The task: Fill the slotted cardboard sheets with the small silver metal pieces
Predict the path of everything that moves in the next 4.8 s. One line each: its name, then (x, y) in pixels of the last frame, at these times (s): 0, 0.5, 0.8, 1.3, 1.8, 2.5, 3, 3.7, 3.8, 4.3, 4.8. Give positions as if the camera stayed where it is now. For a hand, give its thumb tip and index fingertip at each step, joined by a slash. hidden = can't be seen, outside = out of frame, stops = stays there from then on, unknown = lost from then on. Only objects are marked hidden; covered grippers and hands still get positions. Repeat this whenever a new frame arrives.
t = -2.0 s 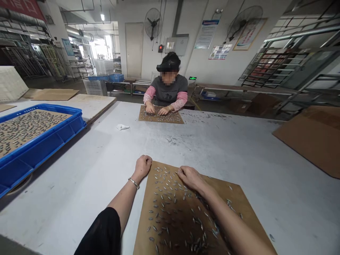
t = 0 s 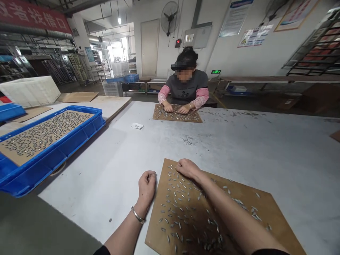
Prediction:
small silver metal pieces: (177, 169) (189, 168) (200, 179) (198, 193) (196, 192) (196, 184) (199, 191) (197, 177) (194, 175) (196, 184) (208, 181)
right hand: (178, 168)/(179, 172) (190, 169)/(189, 171) (202, 177)/(201, 181) (200, 195)/(199, 201) (196, 194)/(195, 198) (197, 185)/(197, 189) (197, 196)/(198, 200) (198, 176)/(198, 178) (197, 173)/(195, 176) (196, 184)/(198, 189) (208, 178)/(206, 182)

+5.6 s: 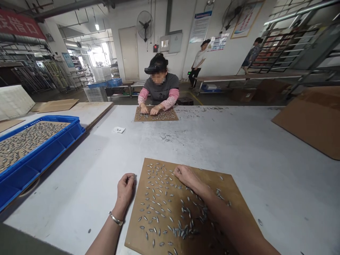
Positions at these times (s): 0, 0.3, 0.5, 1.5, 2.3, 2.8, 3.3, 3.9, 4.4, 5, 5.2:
small silver metal pieces: (175, 174) (178, 185) (180, 185) (176, 176) (177, 182) (182, 195) (179, 192) (190, 188) (184, 190) (189, 172) (188, 170)
right hand: (177, 172)/(177, 176) (181, 184)/(180, 187) (184, 188)/(184, 192) (176, 175)/(176, 179) (179, 183)/(177, 185) (184, 194)/(187, 202) (181, 192)/(180, 196) (191, 187)/(189, 192) (185, 188)/(185, 193) (191, 171)/(190, 173) (187, 169)/(187, 172)

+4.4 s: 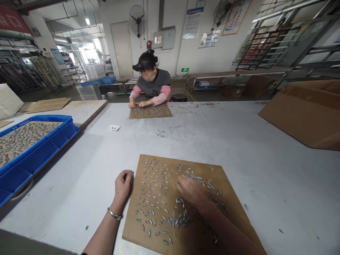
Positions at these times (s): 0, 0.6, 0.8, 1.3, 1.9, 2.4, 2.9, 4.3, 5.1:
small silver metal pieces: (178, 183) (183, 165) (182, 164) (177, 163) (170, 167) (180, 165) (172, 167) (177, 163) (178, 164)
right hand: (179, 181)/(179, 185) (184, 165)/(184, 167) (180, 163)/(181, 166) (177, 163)/(177, 167) (172, 166)/(172, 170) (182, 162)/(181, 166) (174, 168)/(173, 171) (177, 162)/(177, 166) (178, 163)/(178, 167)

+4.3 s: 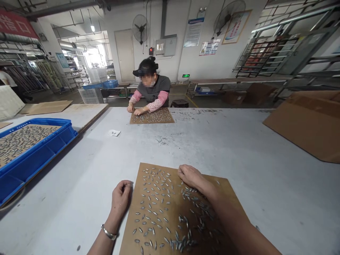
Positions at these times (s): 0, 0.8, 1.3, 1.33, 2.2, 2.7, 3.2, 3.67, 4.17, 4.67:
small silver metal pieces: (180, 174) (180, 174) (169, 168) (171, 167) (173, 172) (185, 178) (178, 177) (181, 180) (182, 184) (181, 183)
right hand: (180, 173)/(179, 177) (181, 174)/(181, 178) (173, 167)/(171, 170) (174, 167)/(173, 169) (174, 172)/(173, 176) (188, 179)/(189, 185) (180, 176)/(179, 180) (181, 180)/(183, 186) (183, 183)/(184, 188) (182, 183)/(182, 189)

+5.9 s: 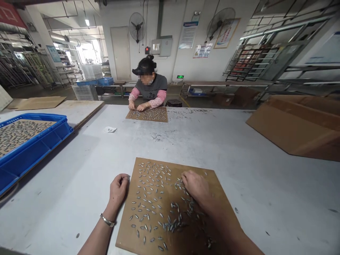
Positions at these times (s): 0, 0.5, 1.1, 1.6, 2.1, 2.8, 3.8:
small silver metal pieces: (183, 178) (173, 170) (182, 174) (173, 168) (183, 174) (178, 173) (174, 174)
right hand: (183, 177)/(182, 182) (175, 169)/(173, 172) (182, 173)/(183, 178) (174, 167)/(171, 169) (185, 174)/(183, 177) (179, 173)/(179, 176) (178, 176)/(175, 178)

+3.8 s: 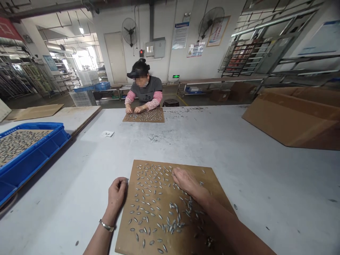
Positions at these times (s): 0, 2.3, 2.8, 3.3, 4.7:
small silver metal pieces: (173, 175) (194, 192) (200, 204) (197, 206) (203, 190)
left hand: (126, 181)/(127, 181) (158, 208)/(164, 211) (179, 232)/(188, 230) (120, 191)/(122, 189) (125, 185)/(126, 185)
right hand: (176, 176)/(174, 178) (199, 200)/(192, 203) (208, 232)/(199, 234) (201, 223)/(192, 225) (168, 207)/(166, 210)

